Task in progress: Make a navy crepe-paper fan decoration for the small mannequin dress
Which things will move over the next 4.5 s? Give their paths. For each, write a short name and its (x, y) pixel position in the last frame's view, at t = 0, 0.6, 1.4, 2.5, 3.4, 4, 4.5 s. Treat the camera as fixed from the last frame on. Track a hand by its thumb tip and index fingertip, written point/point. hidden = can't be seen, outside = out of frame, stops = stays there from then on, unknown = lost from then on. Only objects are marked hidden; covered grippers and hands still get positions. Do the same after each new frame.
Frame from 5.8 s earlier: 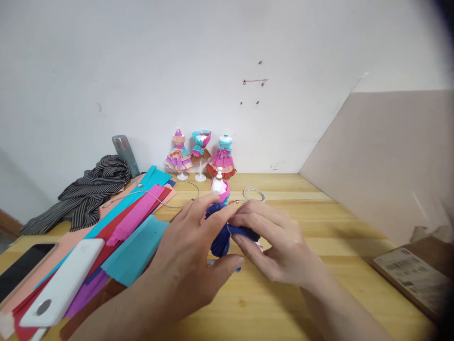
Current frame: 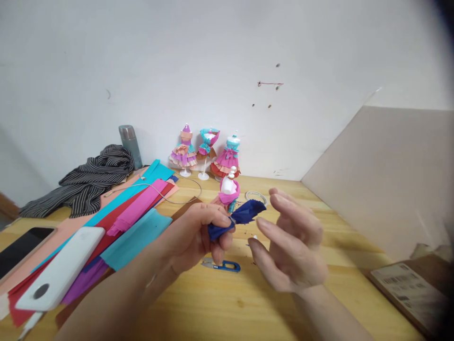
left hand: (230, 222)/(228, 232) (235, 229)/(227, 233) (233, 234)/(228, 232) (244, 212)/(236, 219) (237, 219)/(235, 228) (240, 229)/(240, 221) unknown
right hand: (256, 232)/(258, 226) (251, 234)/(243, 203) (262, 220)/(252, 210) (244, 220)/(240, 208) (244, 221)/(238, 212) (242, 219)/(240, 216) (242, 217)/(245, 225)

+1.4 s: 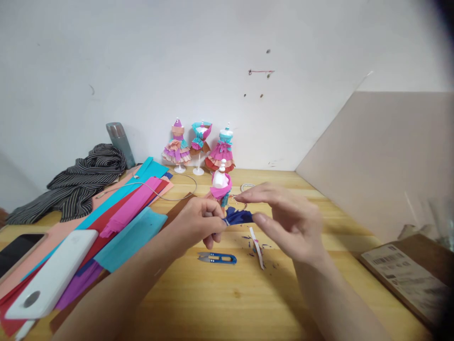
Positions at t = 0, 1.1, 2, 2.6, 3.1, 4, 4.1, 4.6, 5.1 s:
navy pleated crepe-paper fan: (233, 217) (233, 211) (226, 209) (226, 215) (228, 216) (219, 204) (221, 207) (226, 214) (229, 215)
left hand: (224, 228)/(219, 227) (233, 206)/(227, 213) (227, 214)/(226, 223) (230, 223)/(231, 215) unknown
right hand: (251, 213)/(240, 203) (234, 214)/(230, 202) (235, 215)/(228, 206) (232, 213)/(230, 210) (232, 211)/(236, 219) (236, 214)/(232, 190) (237, 211)/(231, 193) (259, 197)/(238, 197) (235, 208)/(237, 212)

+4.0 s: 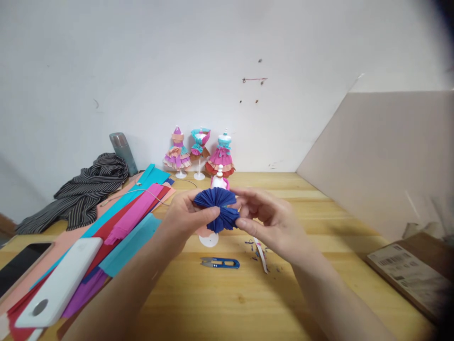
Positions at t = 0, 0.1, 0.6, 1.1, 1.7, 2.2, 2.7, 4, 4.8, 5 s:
navy pleated crepe-paper fan: (218, 208) (220, 211) (225, 218) (228, 218) (226, 219) (229, 216) (225, 214) (172, 179) (177, 185) (177, 186)
small mannequin with pink bodice and peach skirt: (219, 184) (219, 184) (219, 184) (219, 184) (219, 184) (219, 184) (219, 184) (217, 172) (216, 176) (216, 177)
left hand: (226, 209)/(226, 200) (228, 213)/(227, 203) (233, 221)/(234, 210) (235, 221)/(232, 207) (225, 206)/(227, 211) (229, 211)/(232, 209) (227, 206)/(226, 208) (170, 176)/(171, 171) (177, 181)/(178, 177) (177, 181)/(178, 178)
right hand: (233, 218)/(229, 194) (234, 215)/(229, 197) (254, 201)/(236, 201) (232, 212)/(235, 216) (233, 212)/(231, 213) (234, 208)/(233, 213) (234, 208)/(230, 211) (203, 201)/(204, 198) unknown

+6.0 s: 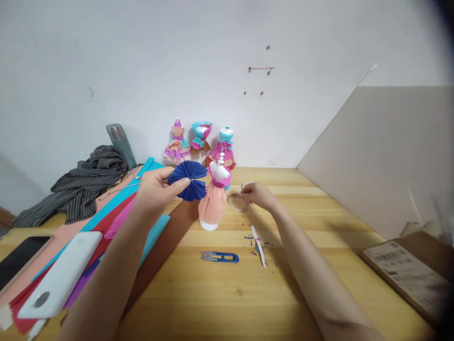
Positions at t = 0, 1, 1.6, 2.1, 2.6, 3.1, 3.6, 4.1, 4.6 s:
navy pleated crepe-paper fan: (189, 180) (217, 194) (212, 178) (215, 176) (205, 179) (186, 175) (194, 171) (191, 165) (202, 142)
small mannequin with pink bodice and peach skirt: (219, 178) (219, 178) (219, 178) (219, 178) (219, 178) (216, 181) (216, 190) (218, 183) (218, 183)
left hand: (193, 180)/(191, 180) (217, 205)/(215, 204) (205, 181)/(203, 173) (206, 176)/(203, 173) (198, 179)/(195, 174) (181, 176)/(183, 171) (194, 160)/(199, 162) (204, 150)/(213, 154) (192, 135)/(203, 148)
right hand: (237, 192)/(240, 194) (226, 203)/(229, 204) (224, 183)/(225, 195) (226, 181)/(226, 188) (237, 172)/(236, 170) (214, 166)/(212, 165) (217, 170)/(222, 175) (216, 152)/(206, 135) (207, 142)/(211, 145)

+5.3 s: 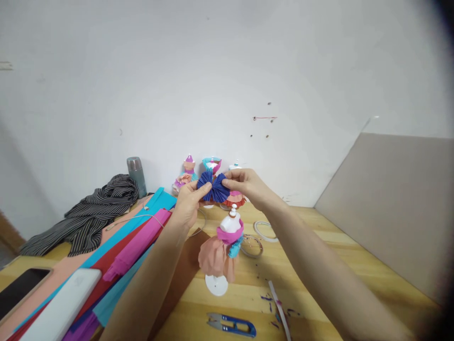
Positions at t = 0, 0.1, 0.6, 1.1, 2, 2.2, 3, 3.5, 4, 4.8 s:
navy pleated crepe-paper fan: (213, 187) (213, 187) (215, 179) (210, 177) (215, 190) (221, 211) (229, 263) (239, 275) (240, 277) (240, 279)
left hand: (216, 184)/(213, 185) (215, 183)/(213, 185) (203, 170)/(214, 184) (213, 181)/(211, 179) (217, 192)/(219, 189) (219, 216)/(226, 210) (236, 277)/(238, 265) (252, 287)/(253, 269) (253, 287)/(253, 271) (251, 289)/(253, 279)
right hand: (219, 184)/(224, 186) (219, 184)/(225, 188) (228, 177)/(226, 181) (231, 181)/(226, 175) (227, 192)/(227, 175) (235, 214)/(236, 199) (252, 273)/(250, 262) (254, 275)/(261, 277) (267, 278)/(264, 272) (267, 274)/(265, 290)

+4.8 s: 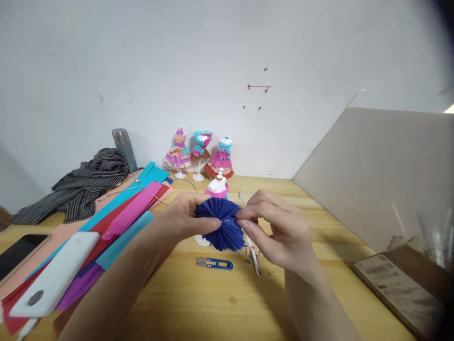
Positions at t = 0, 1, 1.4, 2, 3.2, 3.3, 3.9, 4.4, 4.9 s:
navy pleated crepe-paper fan: (221, 223) (216, 214) (222, 214) (225, 211) (235, 214) (237, 214) (228, 212) stops
left hand: (229, 226)/(232, 222) (223, 218)/(227, 211) (228, 217)/(231, 205) (232, 212)/(230, 206) (240, 218)/(236, 215) (242, 220)/(237, 214) (235, 218)/(232, 212) (238, 225)/(236, 222) (237, 221)/(235, 217)
right hand: (243, 218)/(240, 227) (227, 223)/(233, 208) (240, 205)/(241, 209) (229, 211)/(242, 218) (235, 206)/(245, 208) (237, 204)/(246, 207) (233, 212)/(227, 198) (239, 208)/(244, 220) (239, 205)/(244, 214)

